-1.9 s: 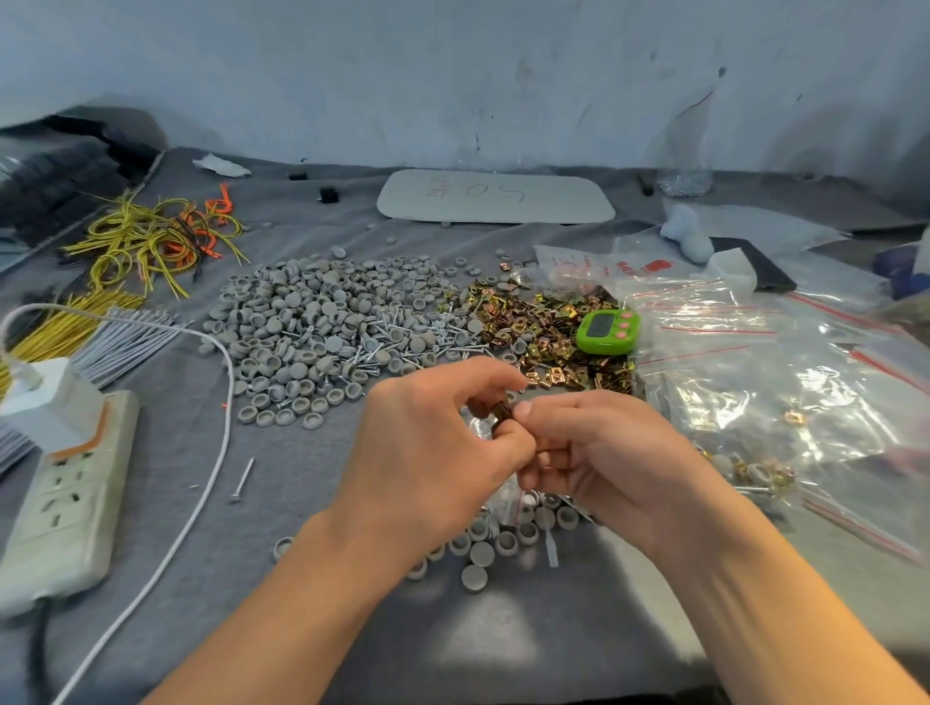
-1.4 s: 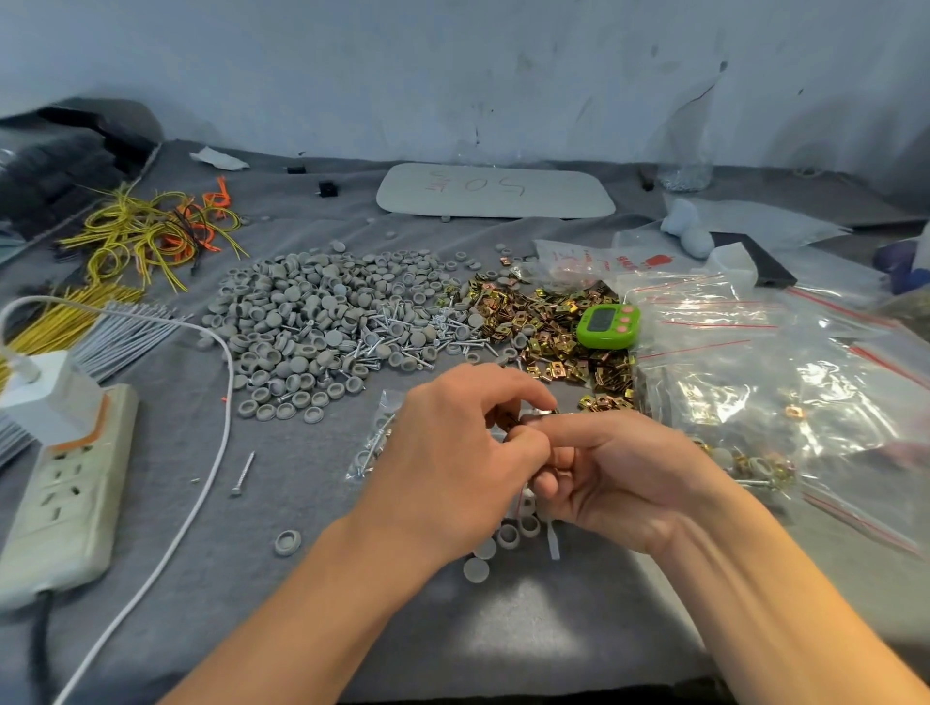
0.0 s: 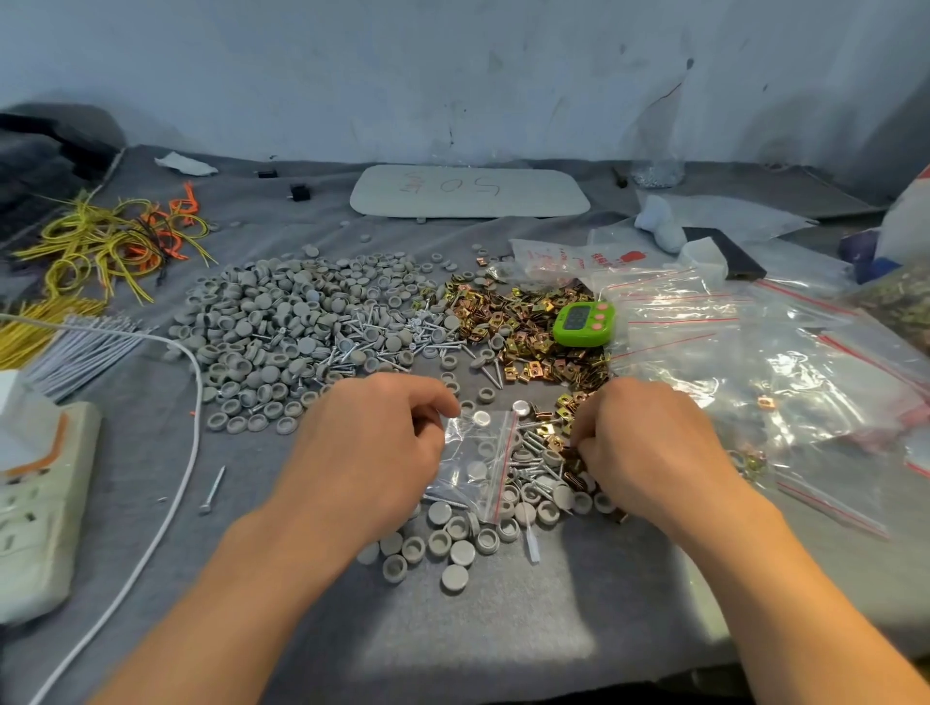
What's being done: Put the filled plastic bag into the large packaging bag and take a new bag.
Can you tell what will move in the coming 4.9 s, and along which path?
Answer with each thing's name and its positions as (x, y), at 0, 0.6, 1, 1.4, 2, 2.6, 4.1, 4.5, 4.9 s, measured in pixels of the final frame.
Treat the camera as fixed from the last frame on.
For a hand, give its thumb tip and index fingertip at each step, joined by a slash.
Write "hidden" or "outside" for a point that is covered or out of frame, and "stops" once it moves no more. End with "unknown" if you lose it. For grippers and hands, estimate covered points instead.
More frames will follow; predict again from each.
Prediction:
clear zip bag of hardware with brass clips: (459, 462) (465, 471) (447, 431) (430, 420) (386, 428) (410, 402) (393, 423) (414, 386) (561, 364)
small brass clip: hidden hidden (516, 412) (517, 376) hidden hidden hidden hidden hidden
left hand: (427, 412)/(462, 406) (478, 545)/(519, 373) (444, 435)/(467, 376) (429, 433)/(449, 371) (395, 396)/(405, 368) (366, 340)/(371, 334) (368, 333)/(381, 347) (416, 352)/(429, 360) (544, 408)/(543, 390)
right hand: (594, 438)/(574, 439) (519, 421)/(506, 420) (526, 411)/(516, 416) (489, 379)/(478, 373) (504, 391)/(467, 318) (436, 332)/(434, 338) (447, 329)/(415, 340) (430, 415)/(407, 433) (580, 386)/(578, 379)

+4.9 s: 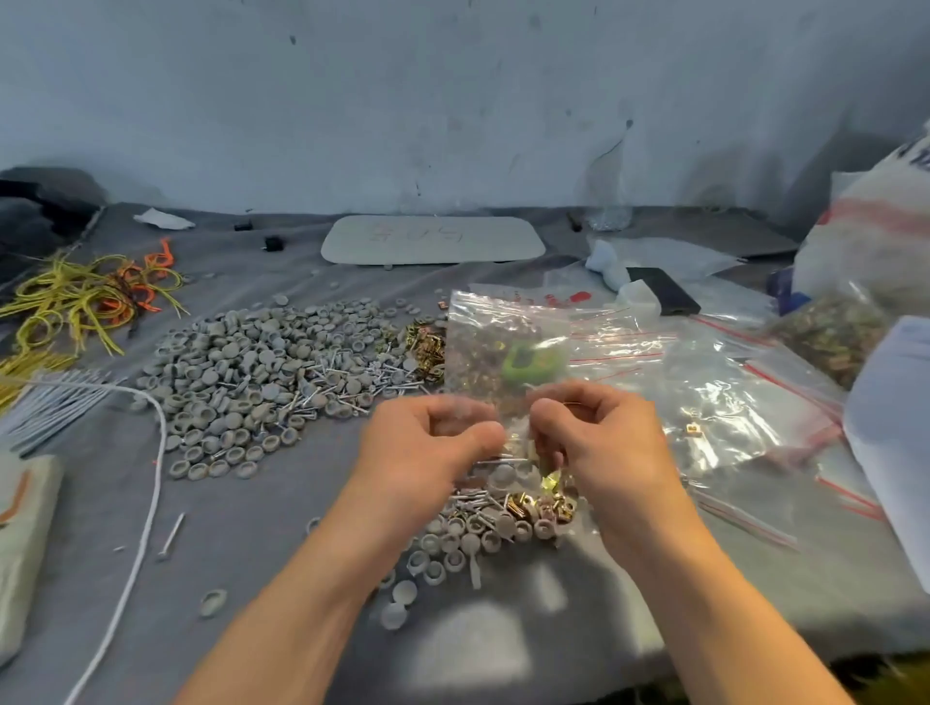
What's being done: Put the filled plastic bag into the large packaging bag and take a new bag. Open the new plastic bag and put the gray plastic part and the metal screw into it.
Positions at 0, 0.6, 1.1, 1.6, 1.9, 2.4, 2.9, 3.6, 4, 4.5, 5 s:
clear zip bag of hardware with brass clips: (506, 395) (646, 434) (637, 425) stops
small clear zip bag: hidden hidden hidden (761, 400) (733, 432) (617, 402) (456, 441) (309, 372) (338, 391) (309, 394) (319, 457)
green digital timer: (532, 363) (532, 363) (547, 349) (539, 389) (533, 388) (522, 393) stops
left hand: (497, 434)/(496, 419) (644, 418)/(598, 399) (575, 362)/(532, 301) (514, 416)/(580, 317) (524, 420)/(537, 297) (510, 366)/(522, 326) (439, 391)/(431, 385) (389, 391)/(367, 371) (325, 401)/(352, 393) (363, 427)/(337, 395) (343, 431)/(372, 438)
right hand: (532, 415)/(528, 408) (657, 440)/(682, 402) (707, 401)/(715, 366) (718, 437)/(697, 417) (737, 415)/(735, 383) (601, 357)/(609, 315) (502, 342)/(477, 366) (346, 360)/(364, 380) (347, 373)/(332, 378) (330, 399)/(342, 437) (327, 400)/(330, 445)

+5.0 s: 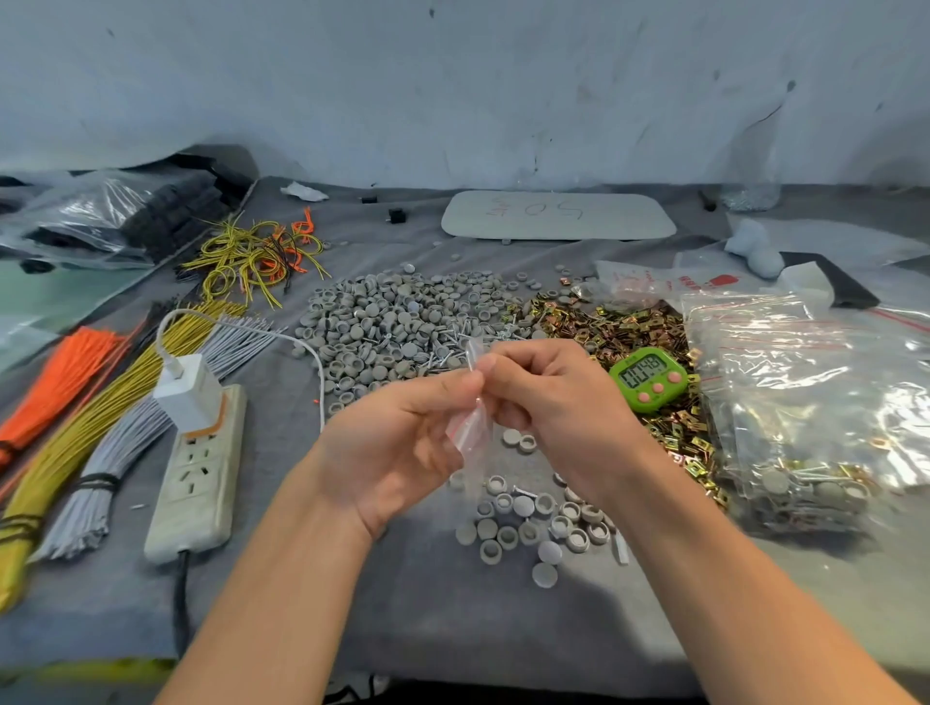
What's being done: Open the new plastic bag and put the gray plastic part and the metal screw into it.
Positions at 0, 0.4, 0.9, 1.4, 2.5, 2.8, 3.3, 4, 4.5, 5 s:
small clear zip bag: (471, 422) (449, 428) (428, 382) (426, 368) (484, 400) (433, 379) (297, 360) (333, 361) (397, 371) (452, 397)
metal screw: hidden hidden hidden hidden hidden hidden hidden (420, 361) (441, 360) hidden
left hand: (498, 398)/(521, 409) (418, 400)/(412, 391) (426, 379)/(439, 355) (446, 379)/(453, 366) (452, 465)/(490, 351) (426, 409)/(415, 370) (336, 379)/(292, 353) (361, 380)/(322, 347) (415, 392)/(382, 362) (464, 427)/(445, 389)
right hand: (471, 367)/(481, 411) (493, 385)/(516, 420) (456, 366)/(480, 425) (454, 378)/(443, 387) (482, 393)/(460, 408) (487, 367)/(473, 348) (424, 397)/(390, 374) (401, 372)/(403, 357) (450, 363)/(434, 371) (459, 394)/(443, 388)

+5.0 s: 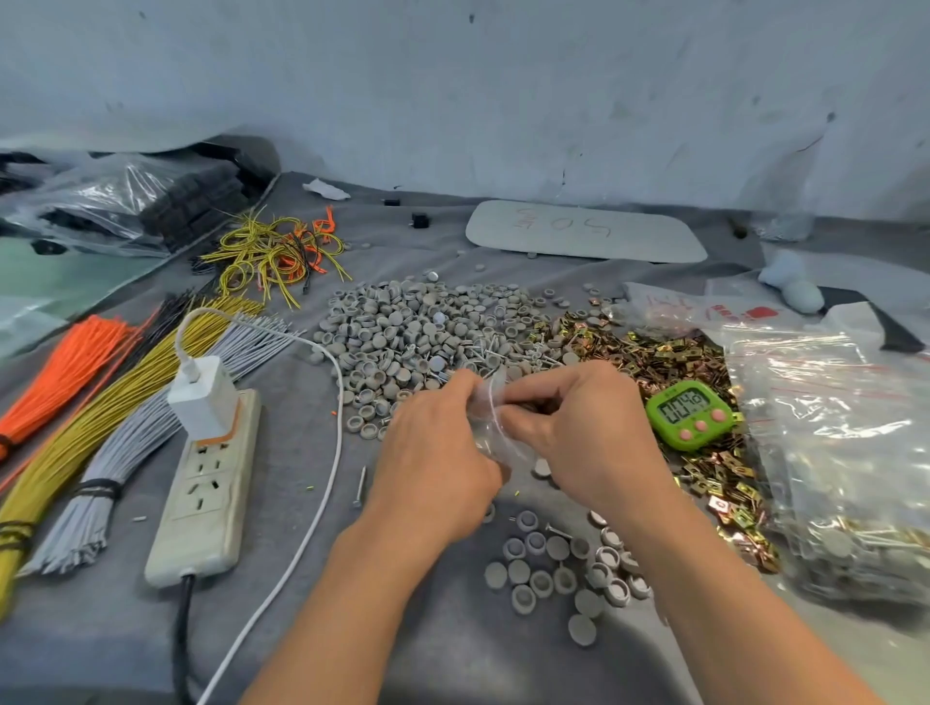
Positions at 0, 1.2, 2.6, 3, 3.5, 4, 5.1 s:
small clear zip bag: (490, 419) (454, 378) (477, 414) (431, 385) (439, 390) (463, 422) (481, 415)
left hand: (499, 451)/(483, 410) (471, 399)/(441, 371) (497, 443)/(492, 386) (450, 409)/(429, 367) (456, 407)/(434, 370) (487, 451)/(489, 389) (497, 450)/(499, 364)
right hand: (499, 417)/(486, 411) (535, 351)/(514, 339) (475, 408)/(458, 400) (496, 448)/(483, 435) (489, 423)/(478, 428) (467, 417)/(450, 385) (480, 402)/(484, 394)

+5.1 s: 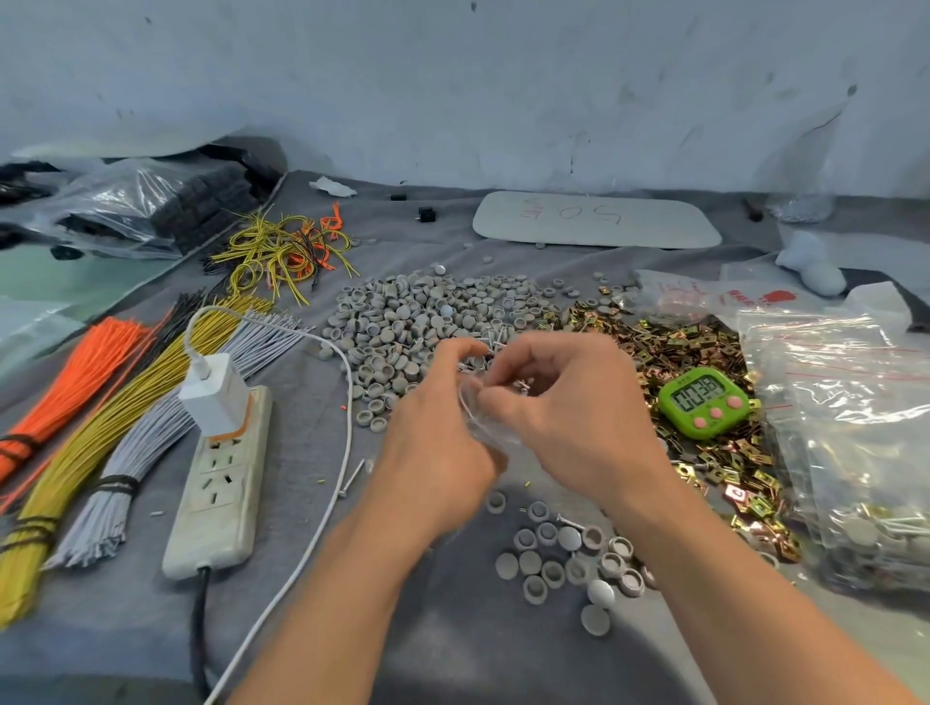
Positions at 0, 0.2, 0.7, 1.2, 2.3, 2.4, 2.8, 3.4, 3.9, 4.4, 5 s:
small clear zip bag: (480, 410) (477, 412) (423, 373) (427, 382) (479, 412) (478, 415) (485, 419) (481, 409) (460, 396) stops
left hand: (497, 445)/(497, 359) (504, 445)/(501, 360) (450, 392)/(409, 312) (458, 388)/(419, 320) (487, 447)/(488, 377) (477, 444)/(485, 379) (501, 455)/(504, 379) (503, 422)/(480, 395) (481, 408)/(456, 379) (482, 425)/(460, 382) (485, 436)/(469, 388)
right hand: (477, 397)/(480, 389) (472, 402)/(454, 393) (463, 455)/(449, 462) (475, 452)/(460, 432) (490, 387)/(510, 436) (474, 414)/(470, 431) (490, 412)/(501, 455) (534, 383)/(517, 379) (511, 416)/(502, 403) (518, 371)/(521, 383) (541, 370)/(523, 368)

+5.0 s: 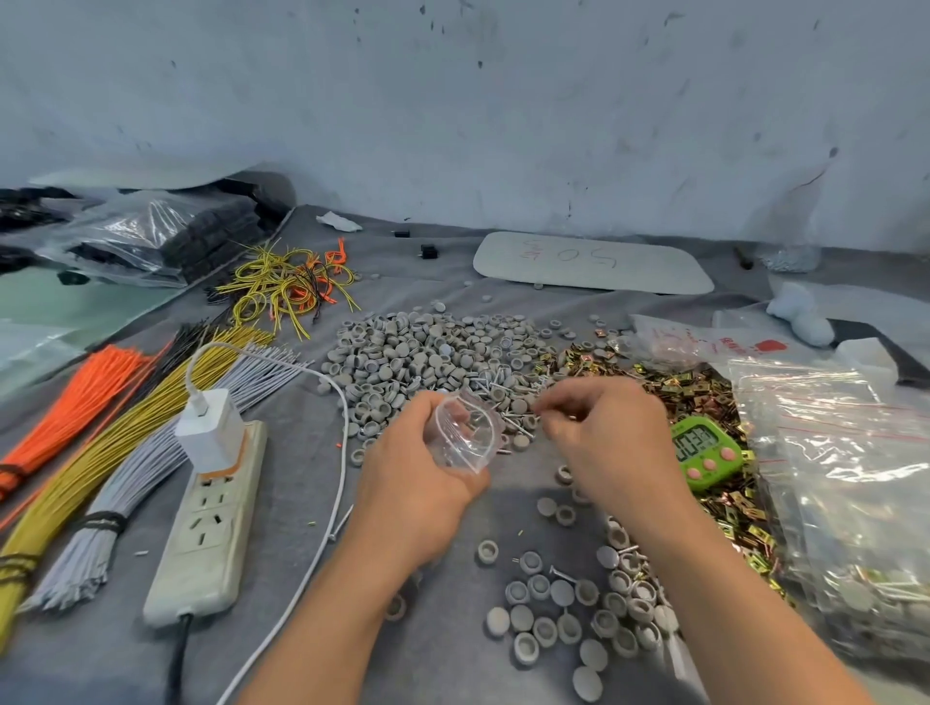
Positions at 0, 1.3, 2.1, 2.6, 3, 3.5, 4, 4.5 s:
small clear zip bag: (462, 435) (487, 454) (449, 420) (459, 425) (485, 445) (494, 430) (495, 429) (485, 429)
metal screw: (529, 416) (519, 437) hidden hidden hidden hidden hidden hidden
metal screw: hidden hidden hidden hidden (527, 410) (556, 393) hidden hidden
left hand: (482, 475)/(467, 426) (500, 475)/(490, 432) (467, 451)/(453, 413) (474, 450)/(460, 415) (498, 475)/(487, 429) (511, 470)/(505, 418) (513, 468)/(502, 420) (499, 459)/(493, 416)
right hand: (539, 410)/(522, 408) (544, 438)/(551, 433) (569, 442)/(544, 404) (580, 454)/(554, 442) (546, 405)/(529, 407) (573, 405)/(550, 400) (606, 503)/(588, 497) (627, 486)/(584, 448)

